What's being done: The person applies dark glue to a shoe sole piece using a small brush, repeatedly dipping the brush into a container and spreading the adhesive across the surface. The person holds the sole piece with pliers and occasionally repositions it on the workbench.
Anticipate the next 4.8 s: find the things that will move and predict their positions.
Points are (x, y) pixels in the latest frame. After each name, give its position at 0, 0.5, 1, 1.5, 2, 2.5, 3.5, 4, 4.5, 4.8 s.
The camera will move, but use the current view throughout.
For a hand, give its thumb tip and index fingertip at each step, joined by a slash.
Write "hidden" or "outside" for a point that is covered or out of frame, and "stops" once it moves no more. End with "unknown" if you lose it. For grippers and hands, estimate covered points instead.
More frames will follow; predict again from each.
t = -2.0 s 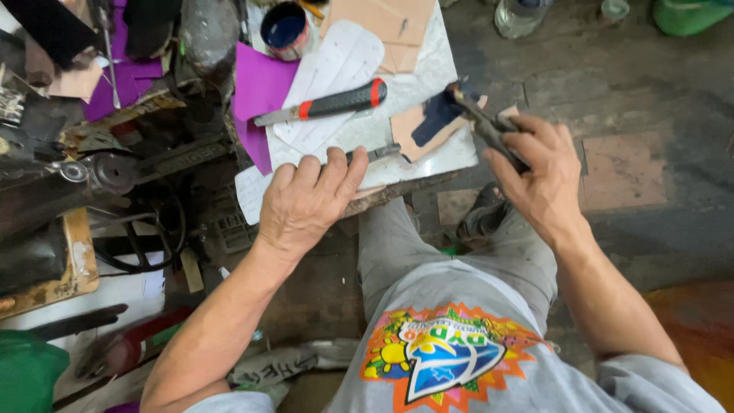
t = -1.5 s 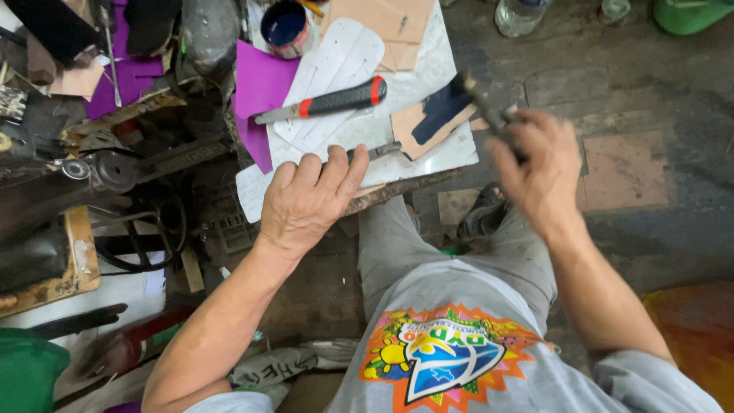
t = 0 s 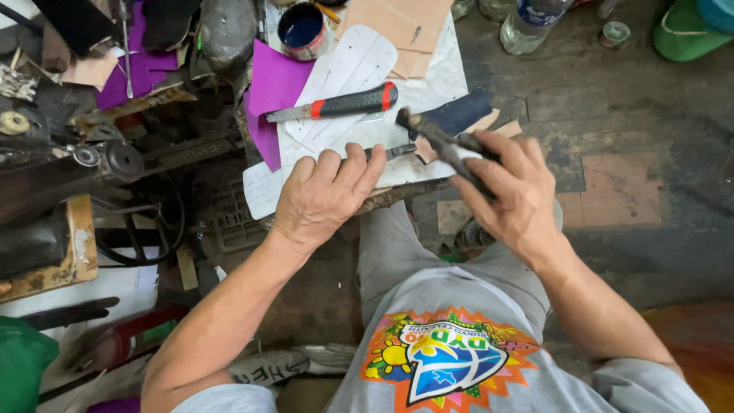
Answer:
leather sole piece: (453, 119) (433, 117) (426, 111) (441, 112) (446, 107) (446, 107) (447, 105) stops
pliers with yellow and black handles: (380, 154) (365, 149) (358, 144) (369, 144) stops
dark pliers-like brush with a swab tip: (451, 150) (324, 11) (400, 11) (513, 139) (498, 142) (524, 125) (480, 138) (477, 134) (449, 142) (465, 140)
left hand: (358, 163)/(378, 141) (332, 156)/(364, 140) (329, 151)/(358, 135) (346, 145)/(368, 133) (350, 154)/(371, 131) stops
right hand: (453, 171)/(467, 160) (343, 27)/(363, 18) (410, 38)/(428, 33) (513, 158)/(524, 151) (507, 161)/(522, 154) (519, 140)/(534, 137) (479, 159)/(492, 153) (477, 152)/(490, 144) (452, 162)/(466, 154) (472, 160)/(486, 151)

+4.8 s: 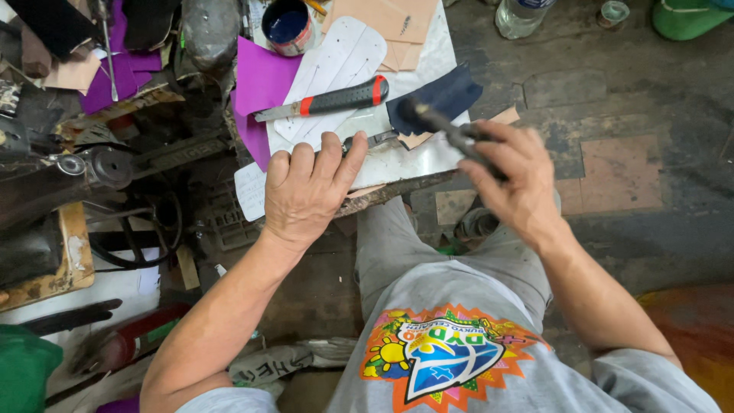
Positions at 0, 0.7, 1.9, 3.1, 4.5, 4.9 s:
leather sole piece: (436, 100) (432, 104) (438, 108) (444, 104) (446, 108) (444, 114)
dark pliers-like brush with a swab tip: (455, 137) (510, 118) (458, 159) (466, 161) (462, 169) (496, 147)
left hand: (338, 157)/(360, 134) (339, 159)/(359, 135) (341, 159)/(363, 134) (351, 155)/(371, 130) (351, 153)/(372, 129) (356, 161)/(371, 135)
right hand: (463, 157)/(476, 148) (505, 140)/(522, 138) (465, 175)/(475, 165) (473, 183)/(481, 175) (474, 184)/(484, 175) (501, 165)/(512, 158)

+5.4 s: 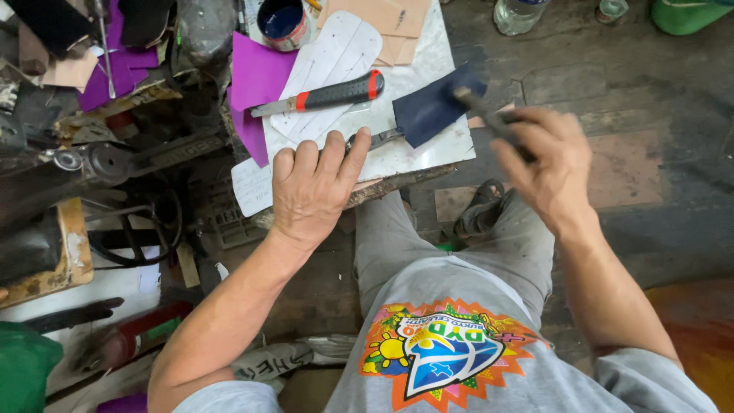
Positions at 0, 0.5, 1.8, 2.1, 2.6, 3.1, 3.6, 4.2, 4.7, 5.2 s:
leather sole piece: (438, 106) (436, 105) (437, 108) (437, 108) (441, 109) (452, 97) (447, 106) (439, 126) (412, 80) (410, 113)
pliers with yellow and black handles: (362, 142) (355, 144) (346, 146) (350, 145) (359, 148) (367, 144) (364, 153) (353, 172) (337, 136) (345, 171)
dark pliers-like brush with a swab tip: (495, 123) (481, 129) (480, 131) (481, 131) (448, 175) (463, 163) (494, 137) (486, 139) (519, 120) (459, 130)
left hand: (343, 153)/(364, 128) (344, 156)/(345, 160) (338, 162)/(325, 174) (343, 159)/(330, 170) (354, 160)/(338, 169) (364, 159)/(345, 166) (356, 168)/(343, 172) (345, 193)/(332, 187) (344, 163)/(315, 174) (329, 190)/(332, 198)
right hand: (491, 145)/(506, 137) (484, 151)/(496, 145) (485, 153)/(495, 146) (485, 153)/(495, 146) (457, 198)/(467, 186) (465, 193)/(474, 182) (494, 160)/(508, 154) (497, 162)/(507, 151) (521, 149)/(529, 143) (458, 147)/(475, 139)

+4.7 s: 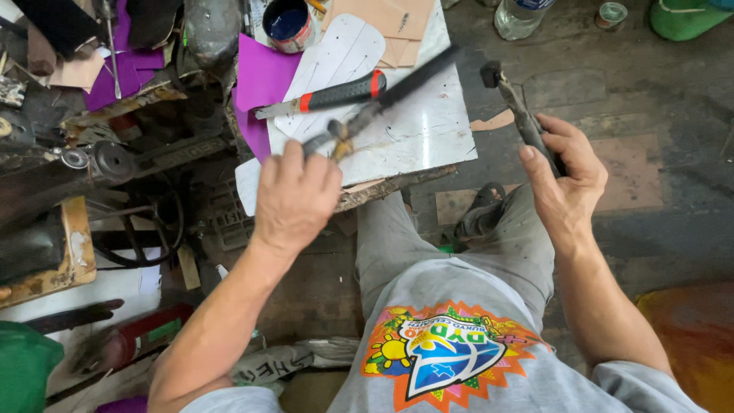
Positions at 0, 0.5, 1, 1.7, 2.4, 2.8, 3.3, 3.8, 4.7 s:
leather sole piece: (416, 78) (414, 111) (413, 110) (413, 111) (416, 108) (416, 108) (416, 109) (417, 108) (427, 100)
pliers with yellow and black handles: (342, 133) (350, 167) (337, 192) (339, 173) (347, 170) (347, 172) (350, 171) (356, 176) (361, 180)
dark pliers-like brush with a swab tip: (523, 118) (462, 128) (464, 127) (465, 129) (455, 148) (436, 173) (472, 138) (476, 128) (442, 148)
left hand: (348, 160)/(320, 170) (334, 186)/(336, 194) (330, 208)/(322, 215) (331, 175)/(322, 198) (336, 187)/(326, 195) (336, 184)/(327, 191) (337, 182)/(329, 190) (352, 194)/(338, 199) (364, 207)/(344, 207)
right hand: (524, 147)/(533, 141) (461, 146)/(479, 137) (466, 148)/(480, 142) (469, 150)/(481, 143) (449, 179)/(461, 172) (445, 188)/(455, 178) (471, 158)/(482, 154) (461, 154)/(473, 153) (449, 168)/(456, 151)

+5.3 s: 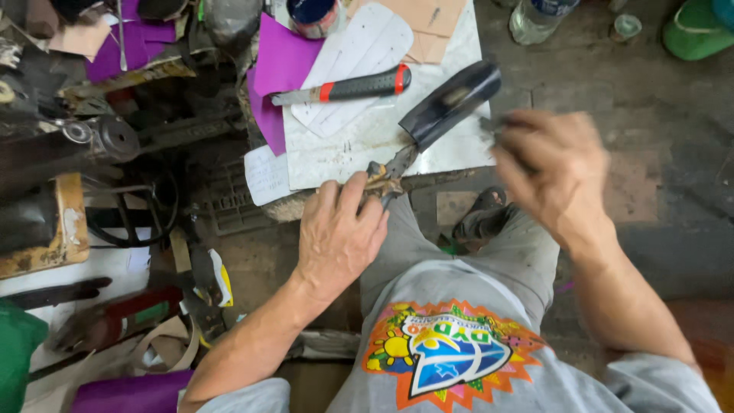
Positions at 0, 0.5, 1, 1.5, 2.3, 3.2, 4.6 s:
pliers with yellow and black handles: (384, 180) (383, 181) (383, 174) (383, 176) (383, 175) (379, 173) (371, 171)
dark pliers-like brush with a swab tip: (499, 128) (480, 119) (455, 141) (548, 86) (456, 145) (516, 88) (522, 114)
left hand: (384, 210)/(365, 208) (384, 206)/(364, 211) (380, 202)/(362, 211) (383, 210)/(363, 212) (384, 208)/(364, 209) (382, 207)/(363, 208) (366, 191)/(357, 186)
right hand: (491, 147)/(501, 138) (481, 138)/(495, 126) (471, 162)/(477, 145) (538, 111)/(549, 101) (468, 169)/(475, 153) (520, 111)/(530, 97) (512, 142)/(526, 137)

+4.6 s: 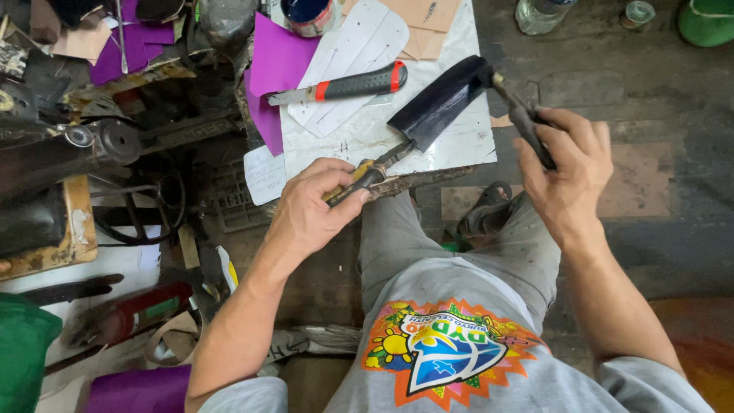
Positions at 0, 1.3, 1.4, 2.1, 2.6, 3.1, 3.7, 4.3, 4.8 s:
leather sole piece: (439, 102) (454, 106) (457, 105) (455, 105) (454, 105) (455, 108) (452, 107) (449, 106) (446, 111)
pliers with yellow and black handles: (369, 173) (377, 172) (377, 170) (376, 167) (375, 165) (376, 168) (379, 172) (382, 180) (386, 182)
dark pliers-like brush with a swab tip: (521, 115) (493, 142) (482, 161) (503, 156) (535, 132) (563, 116) (512, 140) (522, 96) (488, 118)
left hand: (364, 193)/(356, 188) (365, 185)/(365, 186) (364, 184)/(365, 184) (362, 180)/(360, 187) (361, 176)/(360, 184) (361, 177)/(359, 186) (368, 185)/(365, 187) (384, 207)/(365, 201) (387, 213)/(367, 210)
right hand: (511, 143)/(525, 138) (494, 173)/(504, 162) (492, 179)/(500, 170) (514, 176)/(523, 165) (533, 156)/(542, 146) (558, 137)/(570, 131) (508, 164)/(518, 151) (512, 118)/(526, 118) (489, 135)/(498, 124)

